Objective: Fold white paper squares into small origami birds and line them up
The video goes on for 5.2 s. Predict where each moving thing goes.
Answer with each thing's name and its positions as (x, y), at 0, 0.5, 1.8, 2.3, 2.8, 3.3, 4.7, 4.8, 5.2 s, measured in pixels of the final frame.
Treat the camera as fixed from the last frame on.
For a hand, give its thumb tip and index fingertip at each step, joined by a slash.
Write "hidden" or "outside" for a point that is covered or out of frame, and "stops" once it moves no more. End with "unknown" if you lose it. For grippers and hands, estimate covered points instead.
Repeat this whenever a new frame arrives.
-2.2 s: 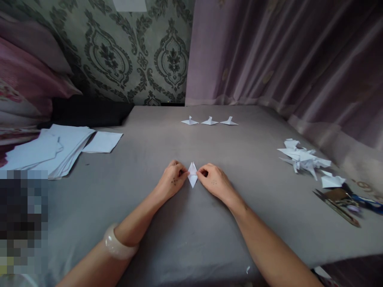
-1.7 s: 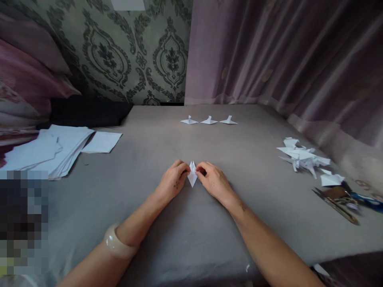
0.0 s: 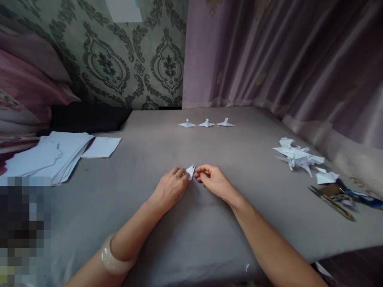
white paper origami bird: (190, 172) (188, 170) (194, 177) (196, 178) (197, 176) (196, 173) stops
left hand: (189, 180)/(189, 180) (186, 177)/(189, 170) (189, 174)/(188, 176) (190, 180)/(193, 176) (194, 183)/(195, 179) (192, 175)/(192, 178) (192, 185)/(197, 184) (191, 186)/(197, 185) (192, 179)/(192, 173)
right hand: (200, 175)/(195, 172) (196, 178)/(191, 173) (197, 173)/(196, 170) (199, 173)/(198, 173) (207, 179)/(199, 178) (201, 174)/(200, 178) (203, 179)/(198, 182) (206, 180)/(200, 184) (211, 172)/(205, 172)

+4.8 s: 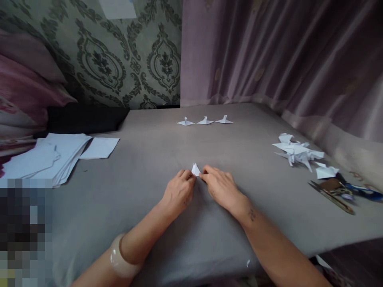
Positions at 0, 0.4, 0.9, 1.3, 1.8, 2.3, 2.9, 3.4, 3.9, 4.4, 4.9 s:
left hand: (191, 184)/(197, 183) (192, 177)/(191, 171) (189, 182)/(197, 181) (191, 178)/(192, 175) (190, 172)/(191, 174) (177, 175)/(184, 164) (180, 177)/(187, 166) (189, 175)/(190, 175) (174, 163)/(181, 157) (187, 172)/(188, 173) (193, 170)/(195, 170)
right hand: (206, 178)/(200, 182) (211, 170)/(204, 170) (202, 177)/(202, 176) (199, 176)/(195, 177) (195, 172)/(193, 173) (206, 164)/(201, 160) (203, 168)/(200, 164) (198, 173)/(195, 171) (198, 171)/(197, 171) (200, 172)/(193, 173) (206, 171)/(198, 170)

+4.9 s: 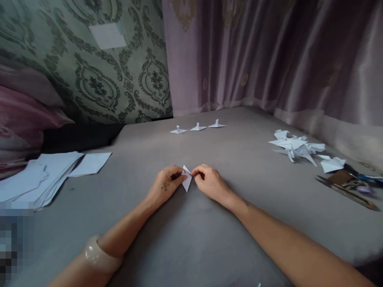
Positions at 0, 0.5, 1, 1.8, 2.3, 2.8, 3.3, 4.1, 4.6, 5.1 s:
left hand: (186, 176)/(188, 176) (191, 176)/(194, 177) (191, 176)/(191, 179) (193, 177)/(193, 178) (190, 176)/(193, 179) (190, 177)/(192, 179) (190, 177)/(193, 179) (192, 177)/(196, 181) (188, 174)/(191, 177) (177, 175)/(181, 163)
right hand: (200, 176)/(191, 176) (194, 174)/(193, 177) (194, 174)/(193, 179) (194, 175)/(195, 179) (191, 174)/(196, 178) (190, 174)/(195, 178) (190, 175)/(196, 178) (195, 176)/(203, 177) (195, 173)/(202, 175) (194, 172)/(200, 176)

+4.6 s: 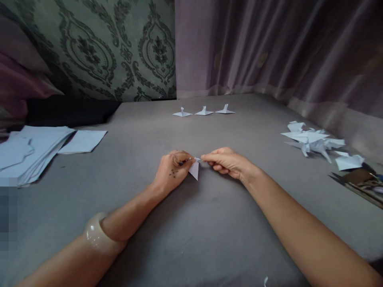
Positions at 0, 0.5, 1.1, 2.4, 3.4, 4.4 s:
white paper origami bird: (194, 167) (190, 161) (191, 155) (193, 167) stops
left hand: (194, 160)/(197, 164) (182, 160)/(186, 148) (185, 161)/(187, 158) (194, 161)/(194, 159) (194, 162)/(196, 161) (195, 161)/(200, 162)
right hand: (201, 160)/(210, 162) (201, 159)/(207, 163) (206, 159)/(205, 163) (199, 162)/(197, 161) (197, 159)/(196, 164) (196, 161)/(201, 163)

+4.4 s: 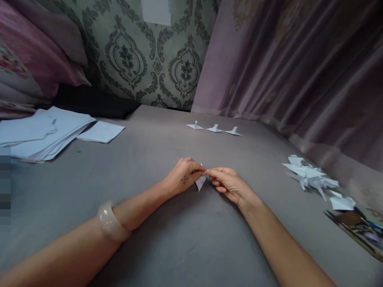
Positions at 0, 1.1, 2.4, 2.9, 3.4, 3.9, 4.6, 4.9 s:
white paper origami bird: (201, 179) (203, 180) (199, 172) (196, 175) (192, 173) stops
left hand: (205, 173)/(208, 175) (206, 174)/(209, 178) (188, 163)/(192, 159) (192, 165)/(196, 161) (189, 161)/(193, 159) (186, 152)/(187, 153) (191, 171)/(197, 171) (195, 169)/(195, 169)
right hand: (206, 173)/(210, 175) (211, 176)/(216, 179) (215, 172)/(213, 174) (203, 179)/(198, 183) (198, 178)/(195, 181) (198, 179)/(196, 180) (197, 176)/(194, 177) (201, 173)/(197, 174)

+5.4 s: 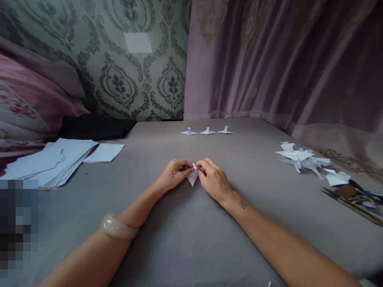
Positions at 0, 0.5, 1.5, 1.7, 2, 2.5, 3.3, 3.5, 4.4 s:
white paper origami bird: (193, 175) (193, 175) (192, 175) (191, 172) (191, 171) (190, 171) (168, 139) (164, 133) hidden
left hand: (194, 169)/(194, 170) (193, 169)/(195, 170) (195, 168)/(198, 171) (192, 166)/(195, 168) (188, 161)/(192, 158) (182, 162)/(185, 160) (155, 148)/(159, 146) (155, 147)/(159, 145) (162, 145)/(163, 146)
right hand: (200, 170)/(195, 169) (198, 169)/(195, 169) (201, 170)/(198, 171) (201, 172)/(199, 171) (198, 177)/(195, 177) (196, 175)/(196, 176) (174, 141)/(175, 143) (170, 135)/(170, 137) unknown

